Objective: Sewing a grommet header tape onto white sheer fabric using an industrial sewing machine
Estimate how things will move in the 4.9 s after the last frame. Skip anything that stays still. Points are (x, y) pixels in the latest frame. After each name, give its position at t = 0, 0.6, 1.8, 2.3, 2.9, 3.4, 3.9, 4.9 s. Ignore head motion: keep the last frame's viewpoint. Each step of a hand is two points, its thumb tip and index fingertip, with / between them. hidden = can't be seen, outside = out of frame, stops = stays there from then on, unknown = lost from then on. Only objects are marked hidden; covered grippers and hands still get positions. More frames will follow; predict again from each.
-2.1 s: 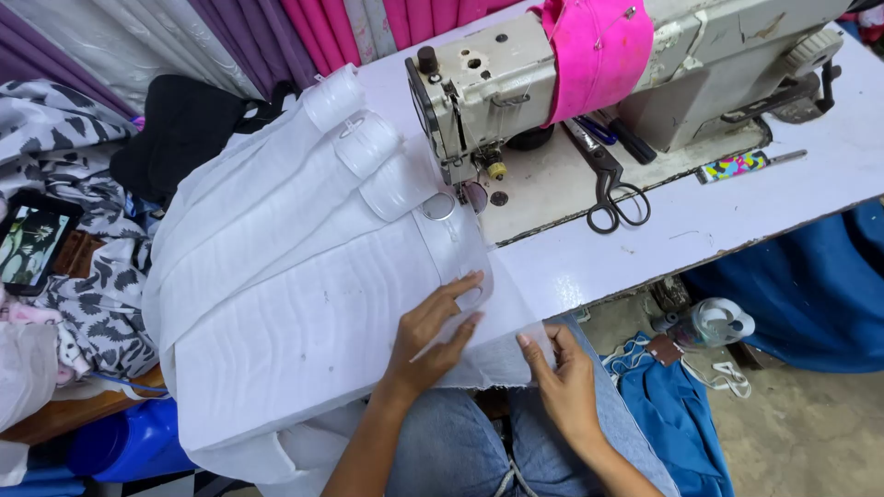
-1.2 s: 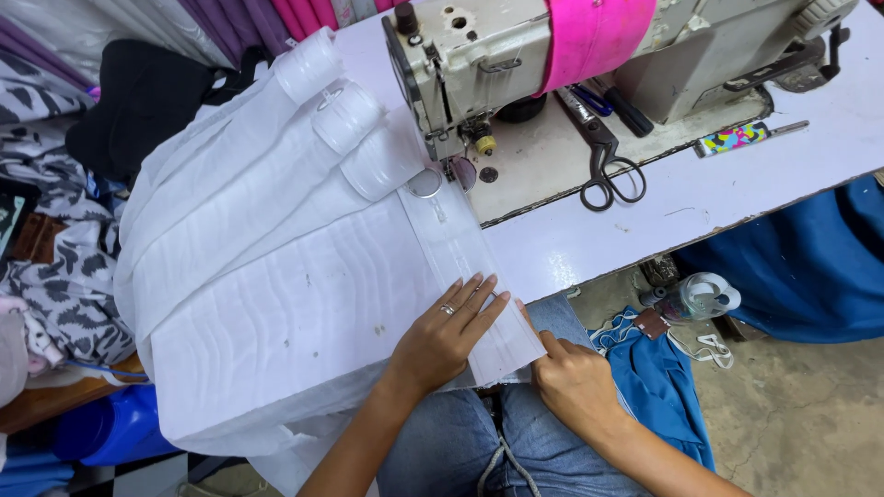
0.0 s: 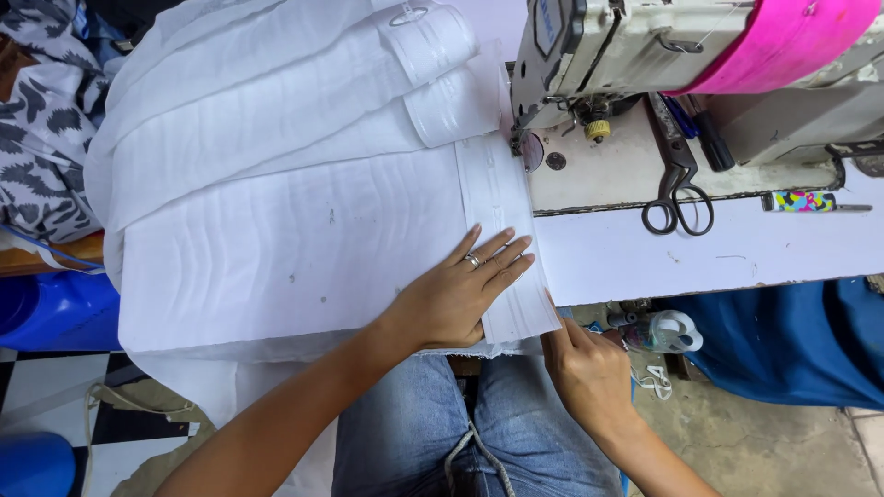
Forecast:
white sheer curtain with grommet tape: (304, 200) (301, 190) (291, 165) (315, 158) (323, 140) (323, 140) (321, 135) (292, 122)
left hand: (480, 313)/(534, 258) (477, 290)/(528, 223) (469, 227)/(519, 180) (488, 248)/(520, 197) (497, 238)/(529, 225) (499, 252)/(531, 222) (495, 245)/(527, 213) (491, 198)/(517, 167)
right hand: (564, 329)/(551, 323) (554, 294)/(544, 259) (553, 253)/(551, 222) (563, 260)/(557, 244) (553, 269)/(551, 251) (548, 296)/(543, 261) (540, 266)/(545, 262) (534, 214)/(532, 207)

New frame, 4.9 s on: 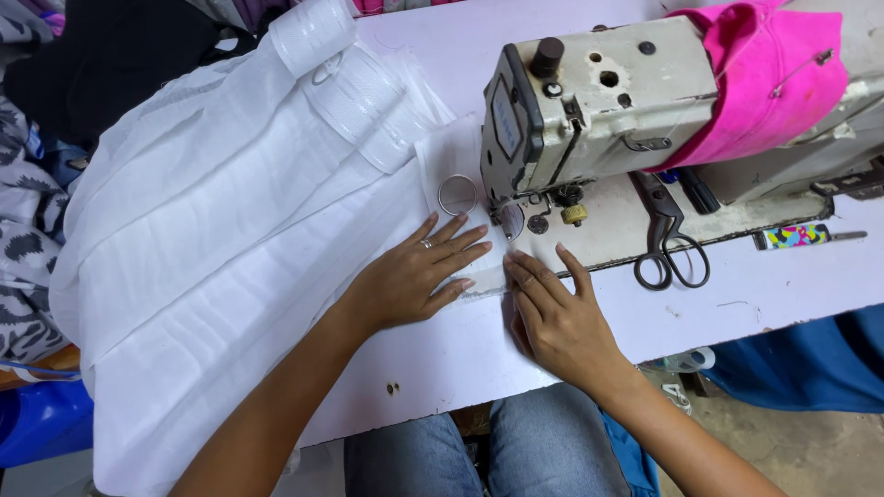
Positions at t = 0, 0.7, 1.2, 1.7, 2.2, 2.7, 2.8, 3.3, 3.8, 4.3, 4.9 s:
white sheer curtain with grommet tape: (249, 242) (229, 214) (221, 210) (199, 257) (201, 297) (212, 277) (209, 283) (245, 361) (249, 360) (244, 226) (216, 294)
black-handled metal scissors: (666, 228) (666, 228) (666, 228) (657, 212) (601, 319) (489, 306) (488, 318) (683, 252) (685, 228) stops
left hand: (470, 282)/(493, 246) (454, 236)/(471, 201) (443, 209)/(460, 176) (438, 226)/(420, 162) (401, 237)/(395, 204) (407, 252)/(413, 223) (407, 257)/(414, 228) outside/(472, 437) (316, 223)/(307, 184) (287, 80)/(250, 39) (366, 199)/(354, 158)
right hand: (516, 300)/(514, 291) (496, 262)/(486, 243) (493, 264)/(481, 244) (659, 259)/(671, 218) (634, 352)/(612, 340) (517, 309)/(480, 339) (512, 319)/(485, 350) (685, 319)/(708, 287) (371, 357)/(360, 320) (425, 310)/(417, 253) (411, 344)/(381, 299)

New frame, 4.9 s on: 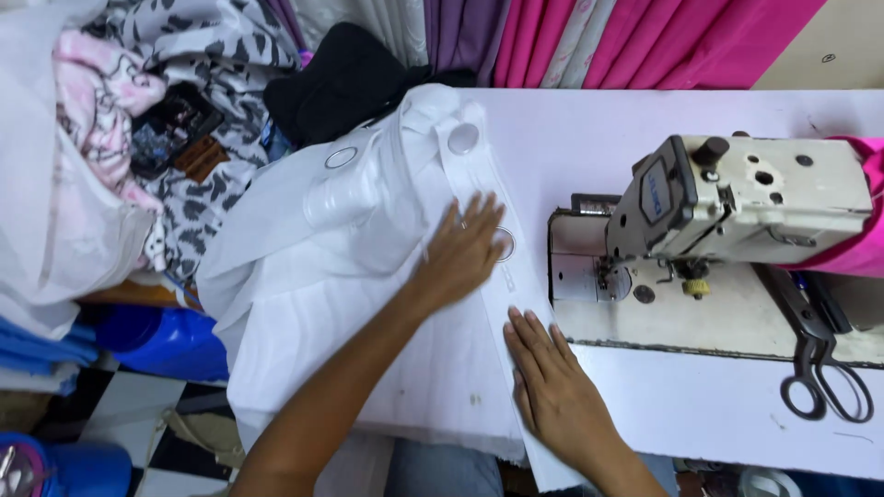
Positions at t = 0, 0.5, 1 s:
white sheer curtain with grommet tape: (373, 283) (390, 297) (412, 306)
left hand: (507, 239)/(503, 203) (488, 211)/(483, 175) (485, 205)/(479, 171)
right hand: (520, 375)/(507, 326) (627, 482)/(618, 451) (535, 466)/(526, 469)

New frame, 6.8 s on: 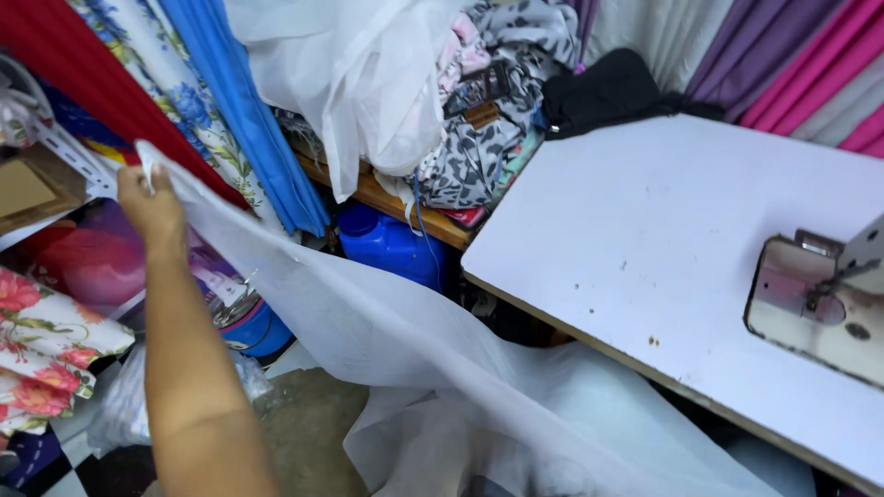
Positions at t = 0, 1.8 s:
white sheer curtain with grommet tape: (442, 366) (466, 384)
left hand: (155, 167)/(152, 176) (289, 187)/(281, 183)

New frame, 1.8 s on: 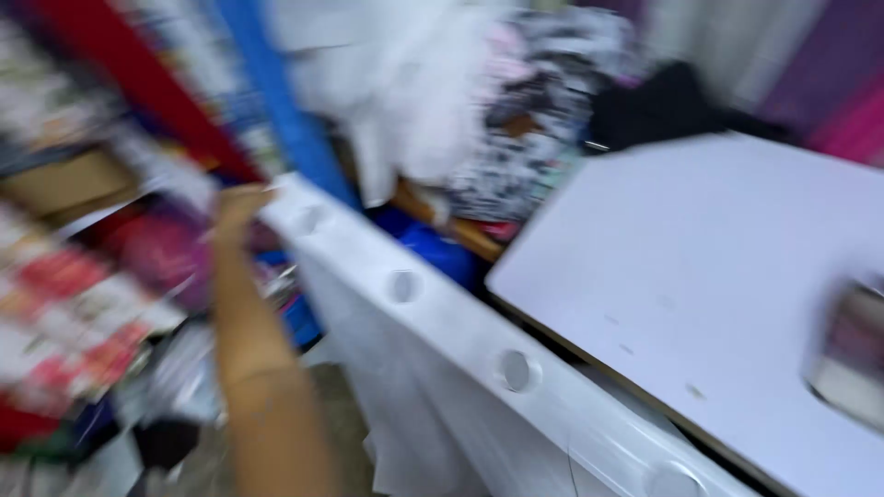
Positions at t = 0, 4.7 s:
white sheer curtain with grommet tape: (470, 393) (591, 386)
left hand: (312, 188)/(305, 183) (647, 311)/(604, 263)

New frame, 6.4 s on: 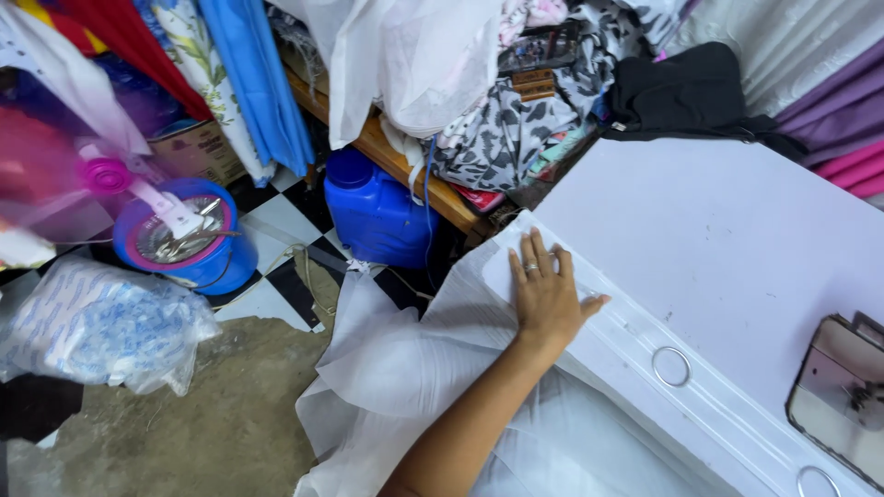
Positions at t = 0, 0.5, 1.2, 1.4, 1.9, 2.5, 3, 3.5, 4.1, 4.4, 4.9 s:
white sheer curtain with grommet tape: (552, 400) (617, 456) outside outside outside outside outside outside (655, 452) (644, 434) (667, 468)
left hand: (605, 300)/(556, 250) (558, 249)/(512, 209) (573, 262)/(579, 259) (646, 299)/(595, 245) (631, 323)/(591, 243) (604, 283)/(591, 211) (593, 311)/(625, 308) (688, 363)/(620, 287) (605, 260)/(553, 197) (589, 256)/(572, 202) (649, 319)/(624, 271)

